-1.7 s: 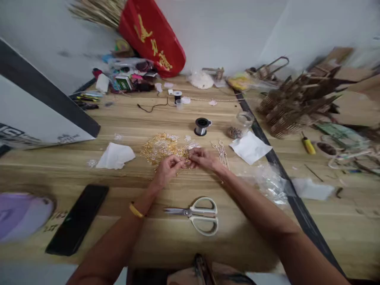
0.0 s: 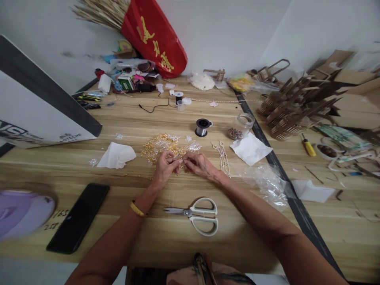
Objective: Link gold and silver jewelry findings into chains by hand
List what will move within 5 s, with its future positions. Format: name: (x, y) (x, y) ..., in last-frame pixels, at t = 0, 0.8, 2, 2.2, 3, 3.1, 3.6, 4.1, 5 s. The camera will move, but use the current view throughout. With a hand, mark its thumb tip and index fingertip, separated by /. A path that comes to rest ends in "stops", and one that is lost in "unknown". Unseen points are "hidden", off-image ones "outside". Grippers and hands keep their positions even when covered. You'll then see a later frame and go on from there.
left hand: (184, 160)/(175, 158) (186, 165)/(183, 164) (184, 162)/(182, 163) (185, 162)/(182, 162) (185, 162)/(183, 162) (185, 162)/(183, 162) (185, 161)/(183, 161) (182, 163)/(180, 154) (183, 163)/(184, 163)
right hand: (186, 162)/(185, 165) (186, 163)/(183, 164) (182, 165)/(181, 158) (183, 161)/(180, 158) (182, 165)/(184, 165) stops

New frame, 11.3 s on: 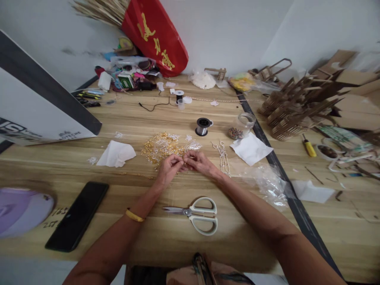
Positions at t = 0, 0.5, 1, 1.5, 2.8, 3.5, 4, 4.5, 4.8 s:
right hand: (183, 159)/(185, 163) (183, 159)/(185, 163) (183, 159)/(185, 162) (185, 159)/(185, 159) (188, 155)/(189, 156) (183, 163)/(184, 164) (184, 161)/(185, 162) stops

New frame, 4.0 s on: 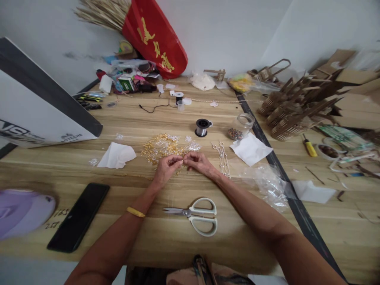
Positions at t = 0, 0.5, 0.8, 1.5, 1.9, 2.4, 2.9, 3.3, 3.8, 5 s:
left hand: (184, 162)/(183, 159) (183, 163)/(183, 161) (183, 163)/(182, 162) (183, 164)/(184, 163) (182, 167)/(184, 167) (181, 167)/(183, 167) (184, 164)/(183, 161) (184, 165)/(183, 158) (186, 166)/(186, 162) (186, 165)/(186, 167)
right hand: (184, 162)/(184, 162) (183, 161)/(185, 162) (184, 161)/(186, 162) (190, 154)/(190, 158) (188, 157)/(191, 162) (189, 157)/(191, 162) (186, 161)/(184, 160) (183, 165)/(183, 163) (187, 160)/(189, 162) (186, 157)/(189, 162)

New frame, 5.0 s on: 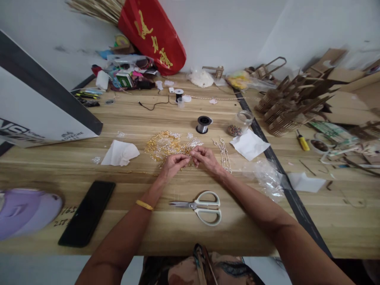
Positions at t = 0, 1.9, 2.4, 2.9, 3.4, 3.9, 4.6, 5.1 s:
white-handled scissors: (199, 207) (215, 195) (211, 184) (206, 177) stops
left hand: (191, 160)/(191, 163) (186, 156)/(186, 156) (189, 158)/(189, 159) (193, 162)/(193, 162) (194, 164)/(194, 164) (194, 164)/(194, 164) (194, 163)/(194, 164) (194, 165)/(193, 167)
right hand: (191, 153)/(194, 157) (223, 206)/(211, 189) (210, 204)/(208, 175) (205, 190)/(204, 169) (206, 186)/(203, 167) stops

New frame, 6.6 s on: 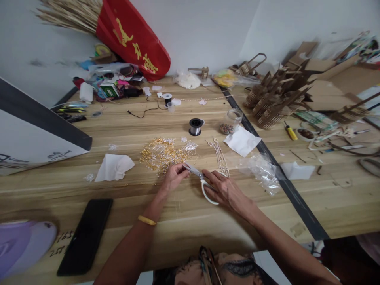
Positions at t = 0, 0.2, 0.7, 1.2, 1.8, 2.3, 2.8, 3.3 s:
white-handled scissors: (204, 180) (204, 180) (211, 186) (209, 204) (211, 201) stops
left hand: (193, 172)/(191, 172) (193, 172)/(191, 172) (186, 165)/(186, 164) (186, 166)/(186, 163) (187, 167)/(188, 165) (186, 168)/(186, 167) (185, 166)/(184, 166) (180, 164)/(179, 163)
right hand: (206, 187)/(201, 175) (206, 187)/(201, 175) (215, 192)/(207, 180) (212, 205)/(203, 194) (189, 168)/(189, 168) (194, 165)/(193, 166) stops

